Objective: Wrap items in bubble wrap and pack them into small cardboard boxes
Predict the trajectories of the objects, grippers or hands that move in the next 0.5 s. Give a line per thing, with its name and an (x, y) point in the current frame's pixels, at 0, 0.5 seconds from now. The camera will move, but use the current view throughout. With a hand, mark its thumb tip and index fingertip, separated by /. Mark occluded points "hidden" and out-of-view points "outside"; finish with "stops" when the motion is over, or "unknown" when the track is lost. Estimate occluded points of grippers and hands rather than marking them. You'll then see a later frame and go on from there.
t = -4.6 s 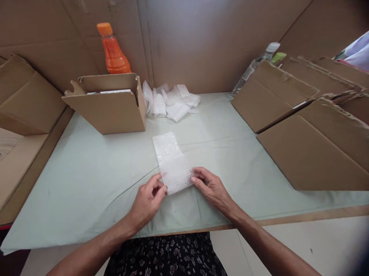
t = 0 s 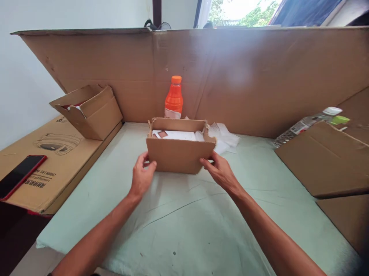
clear bubble wrap sheet: (199, 136) (114, 138)
small open cardboard box with white item: (179, 149) (94, 167)
left hand: (154, 161)/(151, 153) (84, 210)/(71, 199)
right hand: (200, 158)/(199, 156) (126, 156)/(124, 152)

